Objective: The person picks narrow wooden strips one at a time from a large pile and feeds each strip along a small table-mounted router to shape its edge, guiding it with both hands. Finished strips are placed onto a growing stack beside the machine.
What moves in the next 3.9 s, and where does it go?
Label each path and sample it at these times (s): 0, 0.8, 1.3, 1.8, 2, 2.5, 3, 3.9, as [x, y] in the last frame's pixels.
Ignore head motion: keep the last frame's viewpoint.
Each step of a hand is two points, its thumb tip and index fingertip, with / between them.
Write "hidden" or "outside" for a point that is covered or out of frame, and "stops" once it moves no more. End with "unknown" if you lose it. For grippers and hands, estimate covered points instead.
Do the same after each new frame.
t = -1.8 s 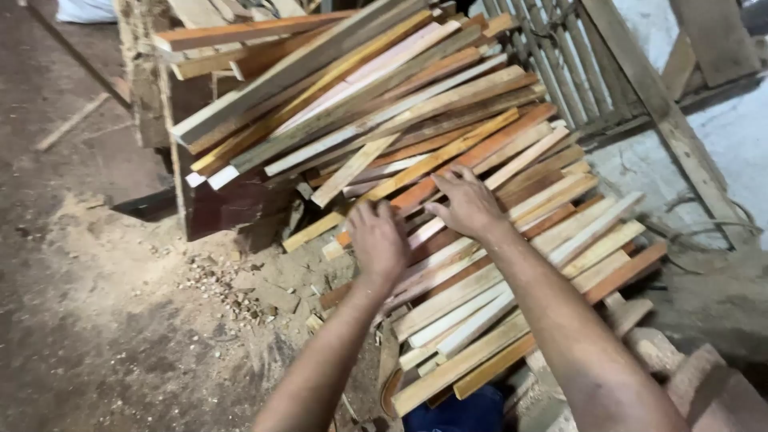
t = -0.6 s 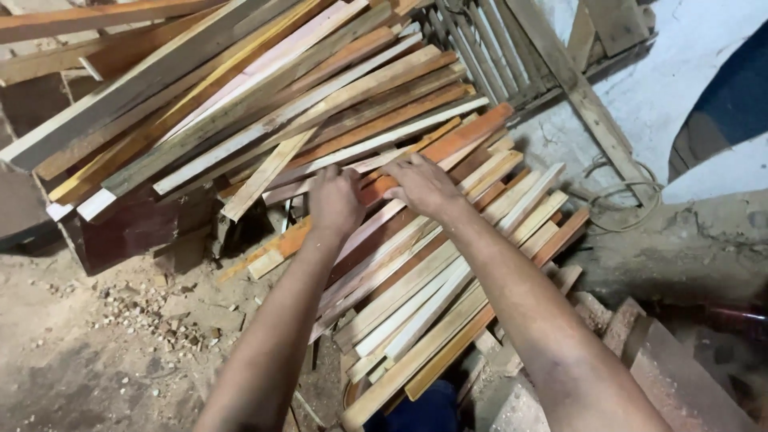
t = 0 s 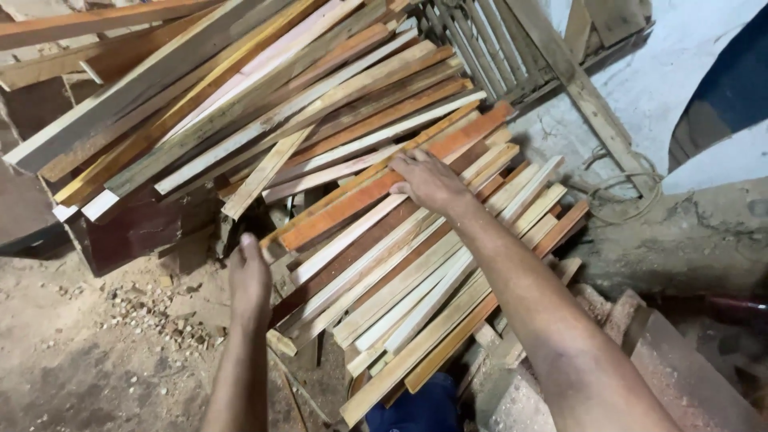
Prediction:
orange wooden strip: [398, 175] [401, 195] [448, 234] [477, 270] [501, 284] [631, 359] outside outside
left hand: [252, 234]/[250, 250] [290, 229]/[301, 236] [304, 263]/[287, 243] [331, 270]/[306, 244] [342, 265]/[331, 236] [493, 279]/[490, 255] [619, 382]/[625, 365] outside/[678, 426]
right hand: [391, 195]/[395, 177] [400, 212]/[399, 182] [438, 259]/[431, 226] [461, 288]/[453, 254] [484, 303]/[483, 270] [610, 367]/[612, 340] outside outside

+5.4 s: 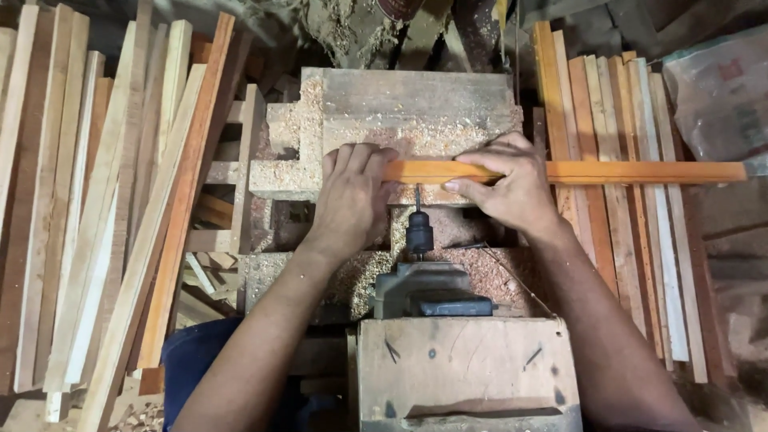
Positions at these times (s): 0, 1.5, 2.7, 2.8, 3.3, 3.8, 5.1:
orange wooden strip: [556, 172] [528, 169] [471, 163] [465, 166] [455, 171] [446, 169] [413, 173]
left hand: [394, 190]/[392, 163] [379, 183]/[378, 156] [358, 184]/[353, 156] [383, 190]/[376, 159] [386, 187]/[378, 162] [388, 195]/[380, 165] [377, 190]/[369, 164]
right hand: [453, 186]/[462, 164] [462, 181]/[471, 157] [496, 182]/[509, 152] [484, 183]/[496, 154] [475, 186]/[488, 160] [468, 184]/[479, 158] [465, 188]/[478, 162]

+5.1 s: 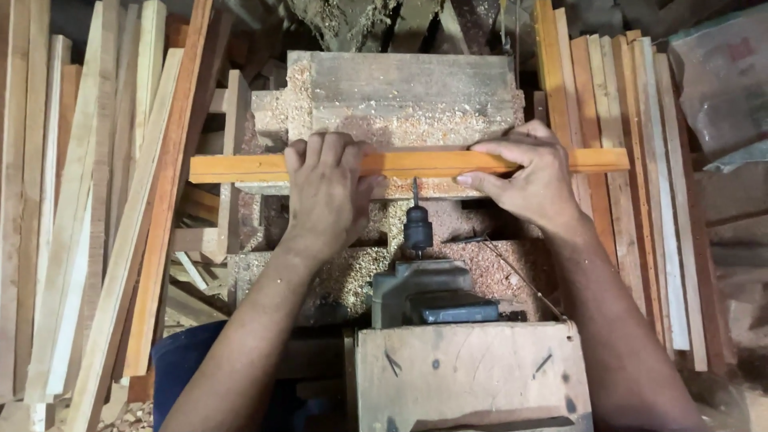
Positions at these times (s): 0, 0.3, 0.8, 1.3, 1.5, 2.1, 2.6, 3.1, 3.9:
orange wooden strip: [409, 164] [406, 164] [388, 164] [370, 161] [368, 166] [368, 158] [369, 152] [362, 152] [328, 166]
left hand: [372, 184]/[362, 156] [370, 190]/[356, 161] [369, 182]/[365, 157] [375, 190]/[368, 151] [375, 188]/[367, 156] [363, 182]/[354, 154] [303, 168]/[299, 141] [299, 173]/[297, 138] [380, 183]/[373, 154]
right hand: [464, 180]/[478, 151] [462, 184]/[472, 150] [466, 177]/[479, 149] [468, 176]/[481, 145] [466, 179]/[479, 150] [465, 174]/[476, 146] [492, 175]/[500, 132] [503, 173]/[510, 137] [477, 176]/[492, 149]

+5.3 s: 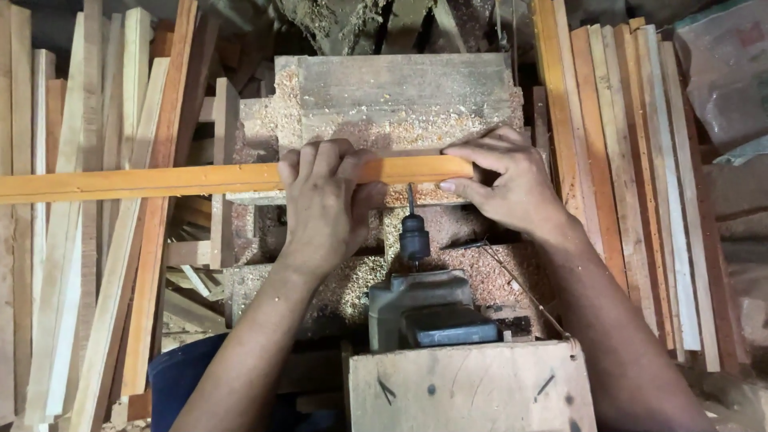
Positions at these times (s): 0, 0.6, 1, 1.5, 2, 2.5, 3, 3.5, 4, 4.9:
orange wooden strip: [233, 179] [237, 185] [213, 177] [214, 184] [195, 181] [193, 184] [190, 188] [254, 173] [288, 149] [654, 168]
left hand: [380, 189]/[373, 163] [378, 191]/[367, 169] [376, 198]/[368, 158] [378, 188]/[366, 165] [359, 203]/[364, 166] [377, 191]/[366, 166] [375, 194]/[369, 175] [284, 191]/[279, 152] [439, 225]/[450, 176] [673, 275]/[682, 222]
right hand: [449, 186]/[447, 156] [448, 186]/[450, 157] [441, 181]/[439, 152] [437, 186]/[437, 159] [437, 177]/[429, 151] [428, 181]/[424, 155] [431, 191]/[425, 162] [497, 171]/[495, 141] [543, 248]/[562, 201] [639, 259]/[660, 243]

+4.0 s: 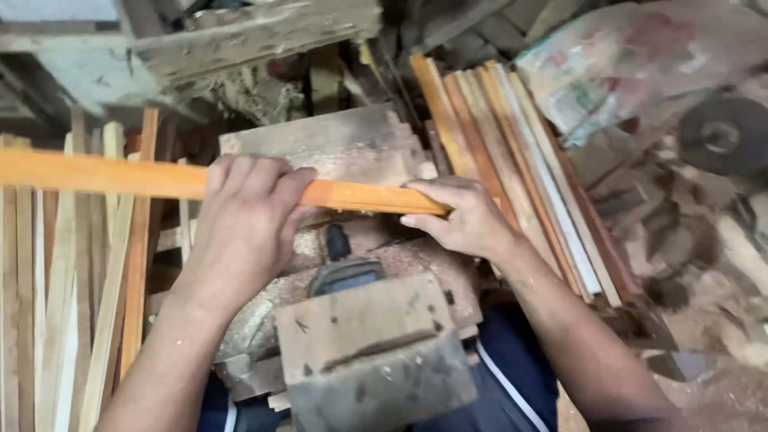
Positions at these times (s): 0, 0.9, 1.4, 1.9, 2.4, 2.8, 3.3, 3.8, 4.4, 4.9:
orange wooden strip: [216, 184] [522, 161] [487, 170] stops
pale tan wooden strip: [108, 312] [108, 312] [108, 312] [108, 312] [106, 317] [83, 355] [281, 193] [422, 170] [447, 164] [446, 167]
left hand: [315, 210]/[315, 179] [511, 224]/[510, 188] [147, 243]/[127, 209] [144, 369]/[108, 384] [139, 389]/[103, 409] outside [161, 272]/[141, 256] [301, 211]/[300, 196] [323, 212]/[322, 194] [324, 215]/[323, 203]
right hand: [406, 220]/[405, 186] [530, 230]/[543, 215] [364, 194]/[345, 160] [124, 316]/[99, 303] [108, 361]/[86, 349] [56, 410]/[42, 379] [269, 219]/[244, 202] [377, 204]/[367, 173] [380, 198]/[378, 179] [377, 200]/[377, 182]

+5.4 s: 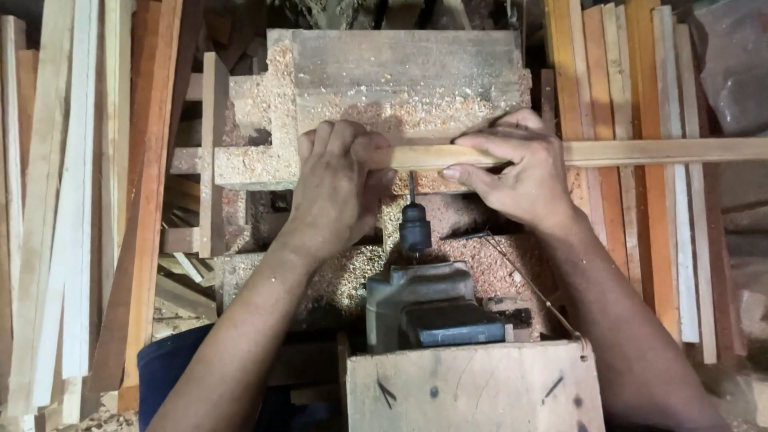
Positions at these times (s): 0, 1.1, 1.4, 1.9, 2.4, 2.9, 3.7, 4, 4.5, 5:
pale tan wooden strip: [576, 154] [558, 153] [543, 153] [528, 147] [519, 153] [499, 152] [495, 160] [476, 152] [465, 151] [451, 163]
left hand: [388, 176]/[383, 157] [376, 179]/[385, 160] [376, 175]/[369, 157] [356, 187]/[351, 155] [354, 181]/[341, 160] [382, 173]/[372, 146] [379, 188]/[365, 161] [353, 184]/[345, 157] [361, 208]/[377, 143] [379, 182]/[369, 157]

